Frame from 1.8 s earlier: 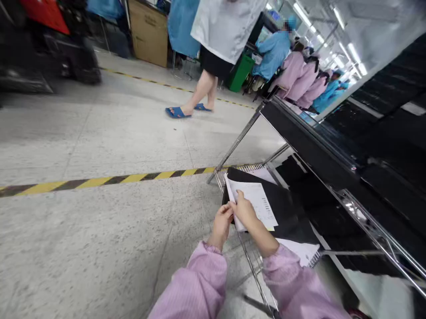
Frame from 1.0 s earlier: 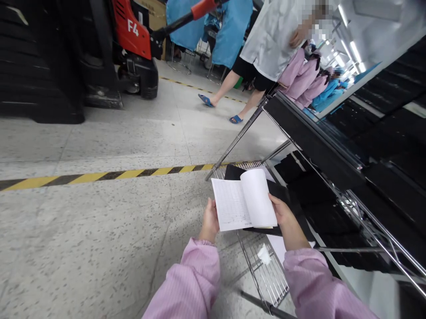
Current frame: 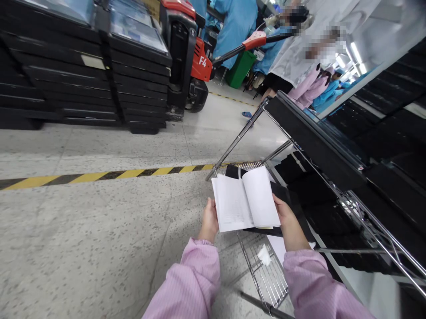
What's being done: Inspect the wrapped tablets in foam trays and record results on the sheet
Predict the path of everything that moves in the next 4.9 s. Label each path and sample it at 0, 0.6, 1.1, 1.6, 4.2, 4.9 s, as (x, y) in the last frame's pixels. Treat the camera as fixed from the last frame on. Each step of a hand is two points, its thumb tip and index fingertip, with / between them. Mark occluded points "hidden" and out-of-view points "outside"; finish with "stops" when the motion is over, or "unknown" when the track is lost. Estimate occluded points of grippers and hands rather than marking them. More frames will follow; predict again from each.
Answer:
left hand: (211, 197)/(222, 195) (211, 197)/(223, 195) (225, 195)/(225, 188) (263, 208)/(261, 196) unknown
right hand: (267, 195)/(260, 195) (269, 195)/(262, 195) (273, 195)/(265, 194) (254, 196)/(258, 195) unknown

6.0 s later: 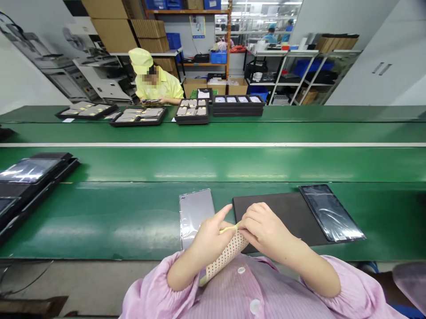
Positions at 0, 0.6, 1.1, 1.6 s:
yellow sticker sheet: (224, 253) (164, 241) (166, 232) (168, 227)
plastic-wrapped gray tablet: (197, 217) (197, 217) (202, 227) (203, 228)
left hand: (233, 229)/(233, 205) (153, 223)/(156, 224) (161, 214)/(164, 214) (161, 210)/(163, 206)
right hand: (239, 227)/(241, 233) (204, 206)/(204, 208) (185, 202)/(190, 204) (188, 201)/(193, 201)

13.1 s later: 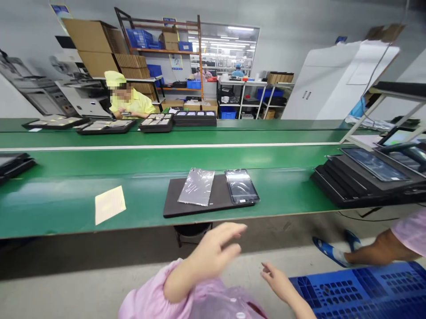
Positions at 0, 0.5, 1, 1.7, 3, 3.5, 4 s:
plastic-wrapped gray tablet: (197, 187) (199, 183) (193, 176) (202, 150) stops
left hand: (234, 248)/(245, 228) (191, 200)/(188, 195) (184, 186)/(179, 187) (196, 165)/(200, 166) (193, 166)/(197, 163) (191, 171)/(194, 169) (193, 161)/(196, 164)

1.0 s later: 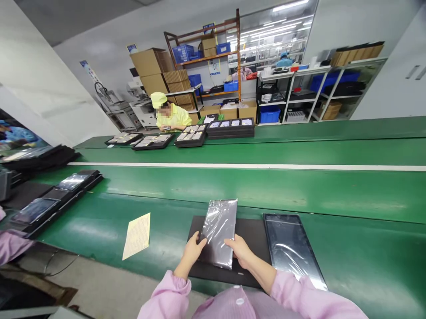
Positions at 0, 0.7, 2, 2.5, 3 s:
plastic-wrapped gray tablet: (219, 233) (228, 239) (224, 245) (224, 237) (224, 231)
left hand: (207, 238)/(203, 234) (218, 250)/(226, 237) (211, 262)/(220, 241) (211, 257)/(217, 241) (215, 239)/(221, 233)
right hand: (220, 240)/(222, 241) (252, 263)/(245, 254) (245, 187)/(245, 178) unknown

